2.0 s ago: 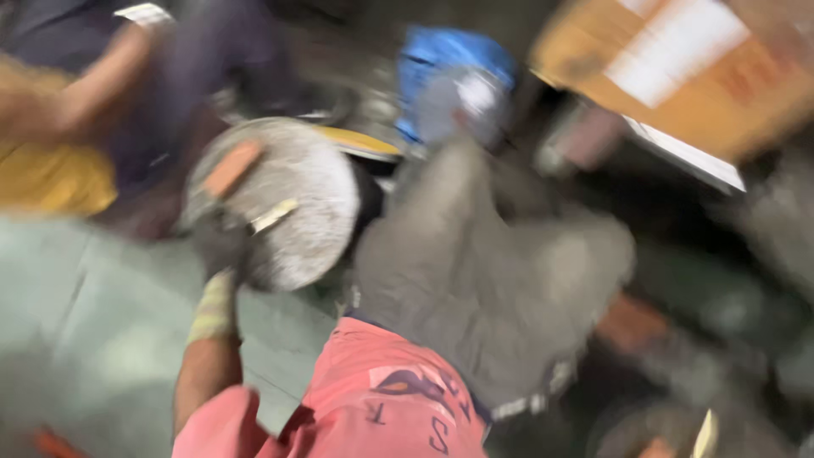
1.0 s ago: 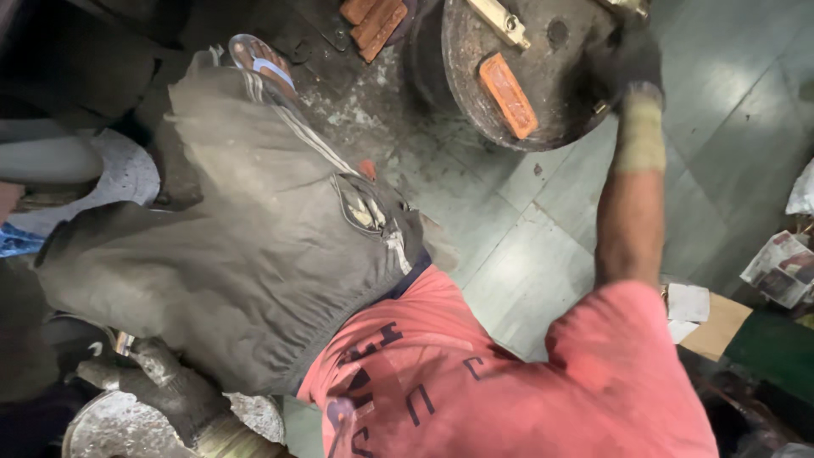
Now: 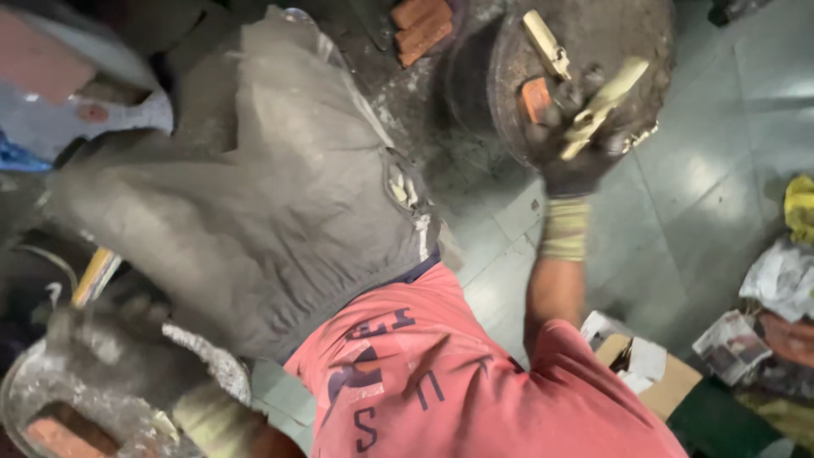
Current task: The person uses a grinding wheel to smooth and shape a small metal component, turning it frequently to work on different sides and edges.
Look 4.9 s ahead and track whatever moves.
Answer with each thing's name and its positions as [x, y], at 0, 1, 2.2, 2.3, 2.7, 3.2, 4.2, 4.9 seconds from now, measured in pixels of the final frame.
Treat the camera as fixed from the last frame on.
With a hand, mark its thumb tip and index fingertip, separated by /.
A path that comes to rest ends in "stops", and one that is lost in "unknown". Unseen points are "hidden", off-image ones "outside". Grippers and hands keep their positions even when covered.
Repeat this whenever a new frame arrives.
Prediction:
brass tap body: [603, 107] [262, 229] [217, 92] [212, 94] [205, 93] [183, 116] [188, 112] [192, 94]
left hand: [121, 294]/[87, 286] [208, 248]/[214, 213] [211, 97]/[220, 86] [214, 100]/[220, 86] [213, 97]/[221, 91] [169, 130]/[179, 116] [150, 143]/[157, 132] [162, 120]/[171, 115]
right hand: [615, 124]/[590, 83] [307, 225]/[303, 178] [212, 99]/[215, 67] [201, 104]/[197, 68] [194, 97]/[206, 71] [192, 117]/[193, 88] [227, 103]/[216, 76] [220, 92]/[214, 74]

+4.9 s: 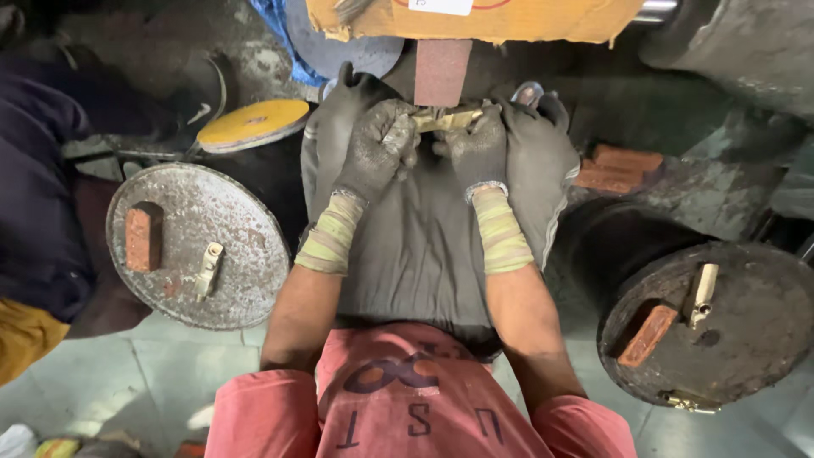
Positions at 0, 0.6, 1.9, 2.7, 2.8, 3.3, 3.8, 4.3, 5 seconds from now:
brass tap body: [445, 121] [467, 181] [458, 124] [468, 115] [467, 118] [457, 148] [430, 186] [438, 115] [442, 115]
left hand: [411, 119]/[417, 118] [424, 262]/[423, 226] [409, 91]/[409, 63] [420, 91]/[420, 65] [418, 91]/[419, 66] [382, 132]/[392, 117] [380, 201]/[391, 180] [393, 106]/[396, 107] [404, 101]/[401, 85]
right hand: [452, 123]/[458, 108] [475, 197]/[461, 184] [466, 133]/[474, 113] [506, 114]/[482, 112] [498, 113]/[484, 107] [473, 162]/[468, 137] [446, 183]/[444, 150] [463, 94]/[433, 99] [446, 119]/[441, 107]

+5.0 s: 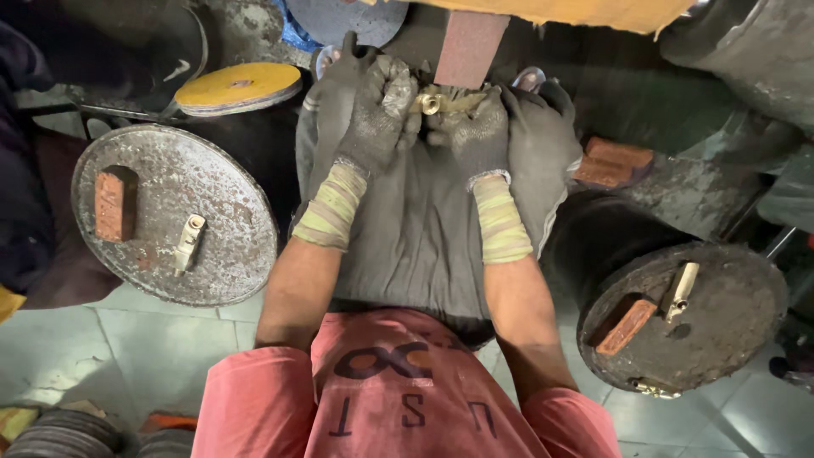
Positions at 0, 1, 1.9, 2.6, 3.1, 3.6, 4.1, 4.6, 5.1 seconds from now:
brass tap body: [448, 103] [463, 269] [468, 278] [489, 257] [476, 96] [474, 104] [469, 95] [507, 160] [479, 254]
left hand: [409, 84]/[406, 66] [406, 267]/[404, 241] [408, 276]/[436, 241] [417, 242]/[460, 201] [430, 52]/[428, 26] [423, 62]/[424, 33] [418, 58]/[425, 29] [399, 93]/[423, 69] [410, 192]/[440, 171]
right hand: [452, 107]/[446, 94] [474, 266]/[509, 228] [473, 278]/[500, 240] [495, 275]/[517, 251] [483, 113]/[488, 94] [528, 102]/[499, 98] [490, 107]/[489, 95] [524, 192]/[529, 166] [488, 286]/[495, 242]

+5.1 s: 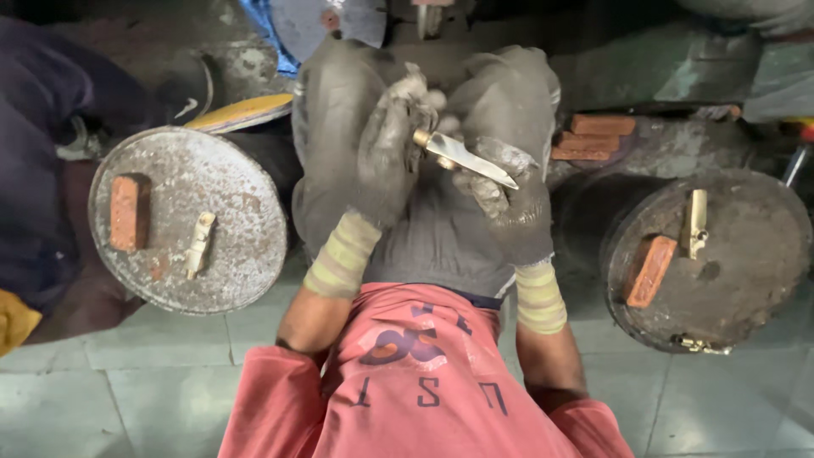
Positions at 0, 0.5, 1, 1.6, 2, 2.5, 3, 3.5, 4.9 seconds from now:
brass tap body: [464, 158] [399, 139] [379, 136] [360, 133] [466, 148] [490, 159] [534, 160] [423, 104] [466, 47]
orange polishing compound bar: [650, 271] [650, 271] [650, 271] [650, 271] [650, 271] [650, 271] [650, 271] [653, 237] [450, 83]
left hand: [387, 105]/[415, 89] [350, 109]/[376, 104] [327, 106]/[347, 93] [328, 114]/[335, 95] [411, 105]/[425, 88] [439, 114]/[445, 99] [481, 115]/[500, 106] [376, 64]/[385, 53] [413, 33]/[408, 13]
right hand: [476, 178]/[478, 146] [475, 147]/[467, 103] [510, 19]/[460, 25] [566, 9]/outside [518, 143]/[556, 98] [564, 174]/[564, 147] [575, 176]/[566, 150] [637, 228]/[683, 230] [437, 75]/[443, 47]

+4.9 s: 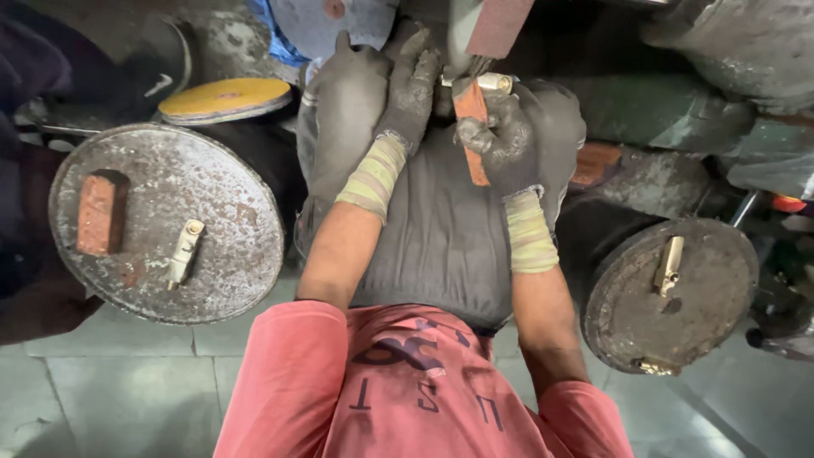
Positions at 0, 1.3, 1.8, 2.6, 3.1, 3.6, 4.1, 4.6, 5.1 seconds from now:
brass tap body: [483, 83] [490, 145] [464, 99] [465, 101] [464, 102] [492, 180] [453, 221] [453, 108] [451, 87]
orange polishing compound bar: [473, 130] [623, 304] stops
left hand: [433, 59]/[427, 33] [441, 106]/[452, 77] [426, 63]/[424, 40] [426, 61]/[424, 33] [422, 66]/[428, 40] [436, 195]/[451, 162] [410, 184]/[425, 162] [415, 64]/[427, 67] [411, 56]/[422, 61]
right hand: [465, 124]/[473, 94] [547, 152]/[519, 140] [501, 102]/[493, 105] [512, 103]/[500, 101] [498, 122]/[519, 101] [537, 166]/[502, 155] [505, 248]/[459, 223] [499, 130]/[501, 102] [482, 97]/[481, 84]

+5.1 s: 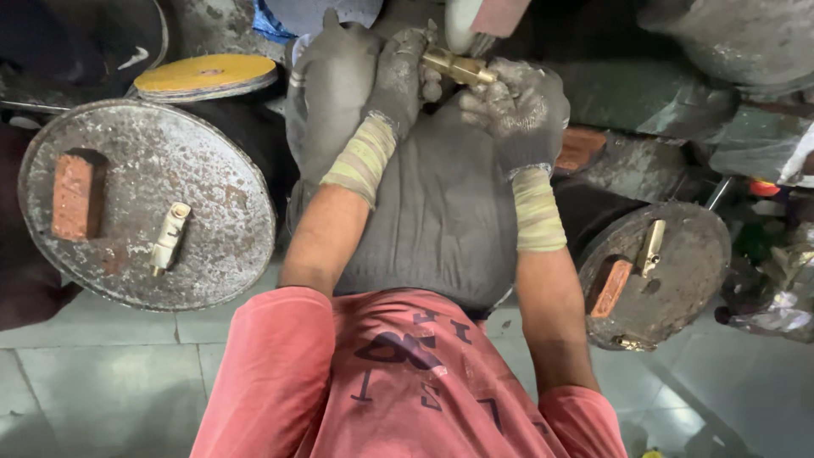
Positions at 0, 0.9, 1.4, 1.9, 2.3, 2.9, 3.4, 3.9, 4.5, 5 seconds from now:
brass tap body: [458, 67] [457, 73] [453, 70] [447, 68] [446, 63] [439, 66] [468, 85] [532, 216] [460, 54] [453, 59]
left hand: [415, 31]/[426, 37] [415, 34]/[427, 43] [408, 34]/[416, 30] [413, 57]/[419, 62] [414, 43]/[419, 52] [406, 37]/[412, 44] [425, 50]/[432, 37] [548, 147]/[555, 121] [417, 16]/[431, 19] [413, 18]/[426, 26]
right hand: [493, 80]/[491, 66] [494, 86]/[497, 78] [518, 85]/[500, 72] [470, 73]/[475, 60] [473, 71]/[477, 52] [470, 67]/[478, 48] [503, 108]/[510, 80] [526, 284]/[547, 240] [525, 63]/[496, 63] [486, 74]/[497, 68]

